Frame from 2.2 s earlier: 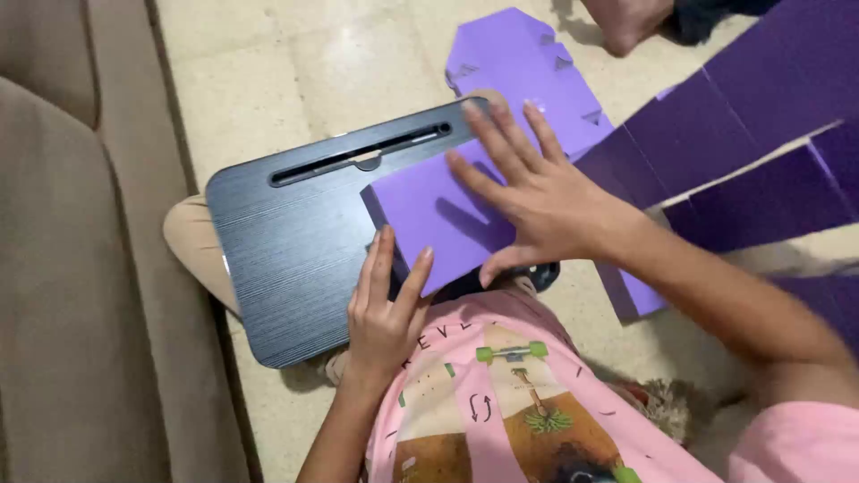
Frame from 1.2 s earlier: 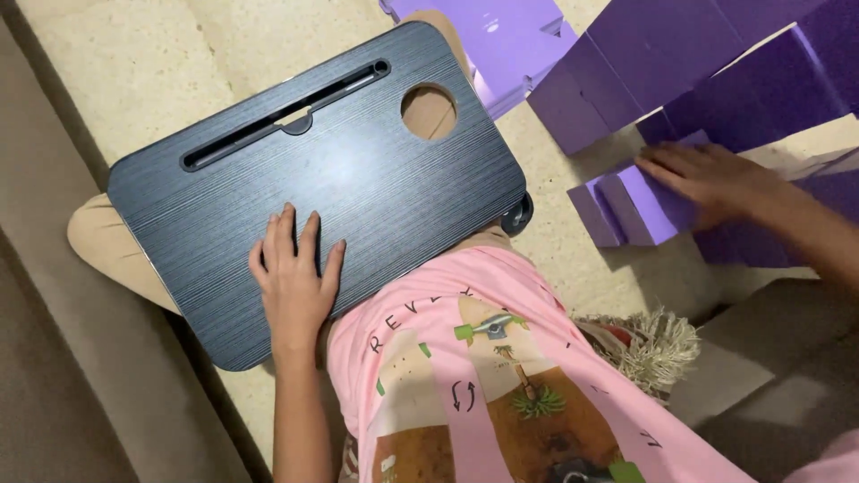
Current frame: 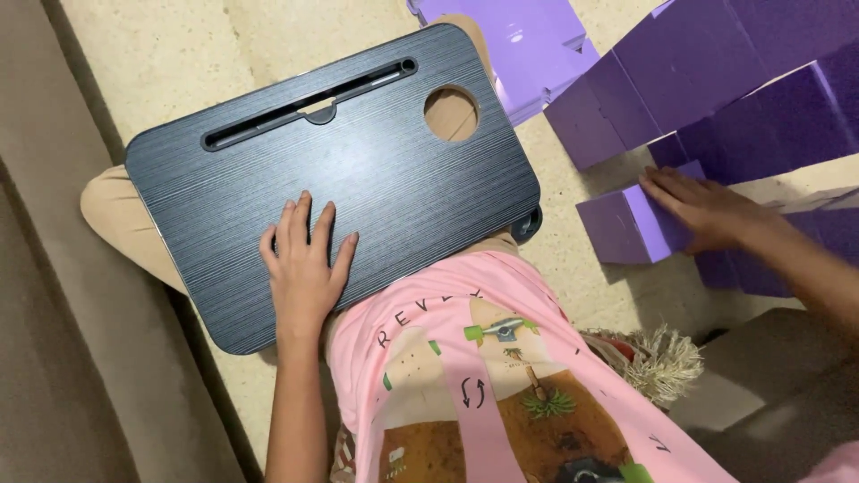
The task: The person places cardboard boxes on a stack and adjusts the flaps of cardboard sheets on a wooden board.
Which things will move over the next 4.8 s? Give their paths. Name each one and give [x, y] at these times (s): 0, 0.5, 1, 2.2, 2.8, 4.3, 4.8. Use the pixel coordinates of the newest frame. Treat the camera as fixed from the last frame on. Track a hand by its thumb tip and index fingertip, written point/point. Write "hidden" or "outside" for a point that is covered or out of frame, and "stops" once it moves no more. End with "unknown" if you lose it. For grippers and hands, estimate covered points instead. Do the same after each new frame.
folded purple cardboard box: [650, 216] [642, 234] stops
purple and white die-cut cardboard sheet: [518, 44] [518, 44] [495, 34] outside [378, 160] [304, 187] [322, 129]
left hand: [352, 236]/[331, 208] [347, 238]/[326, 208] [343, 250]/[320, 220] [342, 247]/[320, 220] [241, 318]/[227, 297] [345, 181]/[331, 159] [428, 238]/[423, 250]
right hand: [690, 255]/[643, 178] [688, 239]/[663, 181] [492, 96]/[508, 78] outside [528, 55]/[487, 80] [404, 141]/[399, 153] [435, 137]/[447, 156]

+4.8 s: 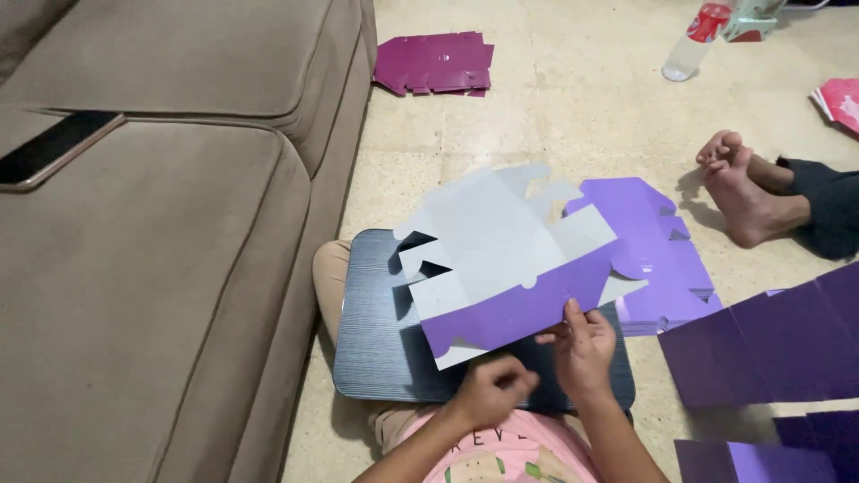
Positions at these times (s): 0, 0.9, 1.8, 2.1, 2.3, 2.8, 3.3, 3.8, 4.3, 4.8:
purple and white die-cut cardboard sheet: [507, 262] [502, 272] [498, 274] [495, 272] [498, 274] [486, 274] [475, 272] [468, 270] stops
left hand: [534, 377]/[525, 386] [475, 326]/[484, 348] [479, 326]/[482, 364] [471, 323]/[473, 357] [481, 325]/[482, 357] [471, 321]/[474, 351] [475, 323]/[478, 357] [474, 322]/[480, 353] [484, 326]/[492, 359] [482, 322]/[484, 351]
right hand: [569, 302]/[573, 320] [511, 326]/[491, 346] [491, 330]/[492, 360] [494, 330]/[495, 361] [497, 329]/[502, 363] [497, 328]/[504, 362] [497, 329]/[498, 359] [494, 330]/[493, 353] [494, 330]/[498, 366] [499, 327]/[497, 355]

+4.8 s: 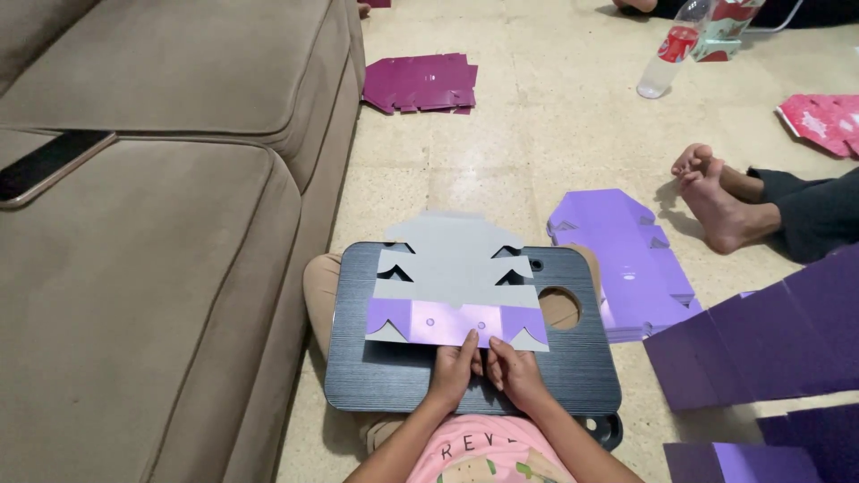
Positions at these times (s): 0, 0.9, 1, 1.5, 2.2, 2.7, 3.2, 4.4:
purple and white die-cut cardboard sheet: [455, 283] [456, 278] [461, 277] [474, 304] [482, 314] [493, 294] [500, 296] [479, 298]
left hand: [475, 333]/[478, 362] [466, 331]/[471, 364] [465, 336]/[478, 355] [456, 325]/[459, 311] [465, 324]/[463, 316] [455, 320]/[485, 375] [470, 326]/[480, 350] [459, 323]/[469, 352]
right hand: [492, 338]/[491, 365] [493, 350]/[475, 330] [504, 347]/[482, 328] [532, 342]/[514, 320] [521, 318]/[519, 300] [477, 346]/[483, 379] [491, 334]/[499, 367] [500, 326]/[482, 351]

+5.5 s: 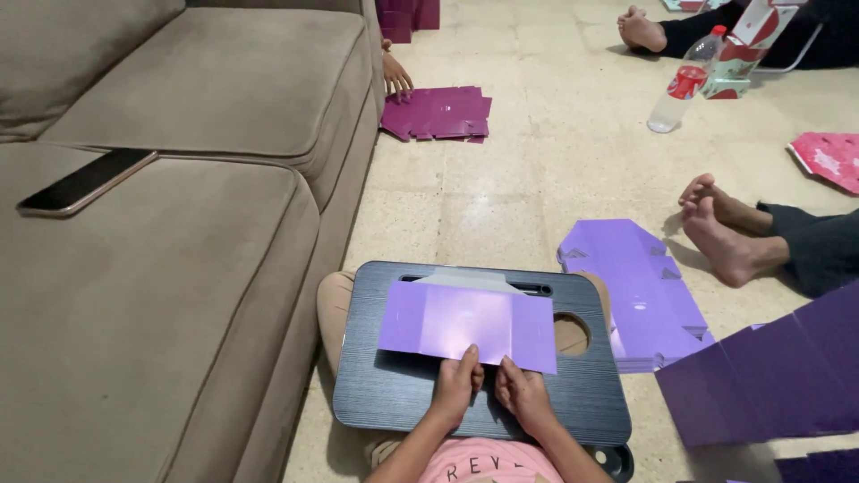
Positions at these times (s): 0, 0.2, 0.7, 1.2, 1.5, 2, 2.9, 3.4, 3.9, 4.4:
purple and white die-cut cardboard sheet: [468, 319] [471, 319] [494, 298] [430, 331] [462, 323] [495, 325] [458, 340] [471, 355] [482, 341] [492, 345]
left hand: [475, 347]/[478, 375] [477, 346]/[481, 379] [485, 351]/[489, 349] [448, 307]/[475, 293] [445, 319]/[461, 308] [419, 328]/[468, 299] [393, 348]/[434, 334] [398, 333]/[457, 339] [494, 405]/[504, 393] [499, 392]/[506, 417]
right hand: [503, 357]/[506, 388] [504, 358]/[509, 394] [510, 377]/[503, 379] [524, 360]/[517, 340] [535, 425]/[543, 342] [528, 410]/[531, 336] [534, 392]/[517, 350] [510, 383]/[510, 358] [503, 374]/[501, 356] [499, 370]/[505, 378]

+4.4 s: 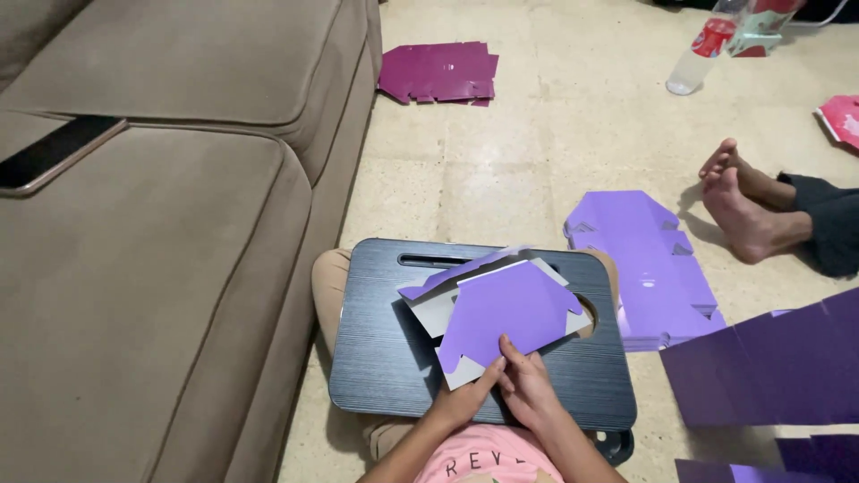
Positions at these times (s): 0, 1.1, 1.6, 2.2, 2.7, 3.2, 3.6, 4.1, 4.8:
purple and white die-cut cardboard sheet: [494, 313] [508, 310] [488, 307] [481, 304] [478, 307] [467, 304] [465, 306] [506, 314] [502, 310]
left hand: [501, 360]/[507, 384] [474, 339]/[481, 369] [474, 335]/[470, 368] [483, 336]/[481, 368] [464, 328]/[477, 360] [455, 327]/[471, 356] [456, 329]/[481, 361] [552, 403]/[541, 400] [429, 334]/[436, 297]
right hand: [500, 337]/[507, 346] [497, 345]/[499, 376] [498, 344]/[502, 376] [504, 338]/[498, 372] [504, 336]/[501, 367] [513, 328]/[504, 353] [527, 318]/[521, 339] [566, 289]/[578, 285] [583, 342]/[604, 283]

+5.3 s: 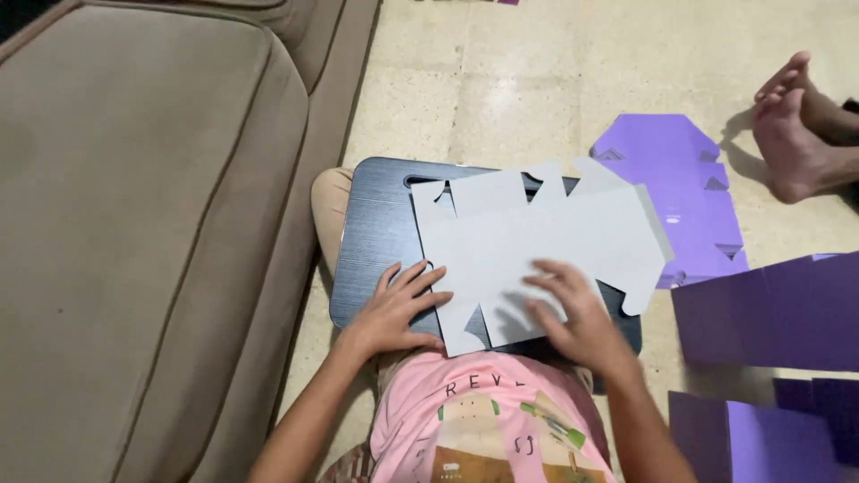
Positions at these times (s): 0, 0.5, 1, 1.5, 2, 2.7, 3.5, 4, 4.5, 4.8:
purple and white die-cut cardboard sheet: [534, 255] [531, 246] [532, 231] [520, 222] [513, 224] [506, 217] [523, 229] [514, 223] stops
left hand: [441, 347]/[450, 297] [444, 293]/[443, 290] [441, 269]/[424, 246] [440, 268]/[423, 245] [465, 283]/[465, 289] [467, 290]/[467, 315] [458, 275]/[460, 305] [439, 269]/[434, 302] [452, 278]/[453, 312] [490, 308]/[484, 305]
right hand: [532, 305]/[523, 282] [455, 378]/[443, 378] [447, 344]/[439, 329] [474, 262]/[461, 285] [484, 271]/[481, 301] [476, 276]/[475, 298] [472, 282]/[469, 304] [483, 283]/[469, 290] [488, 270]/[485, 292] [488, 272]/[488, 296]

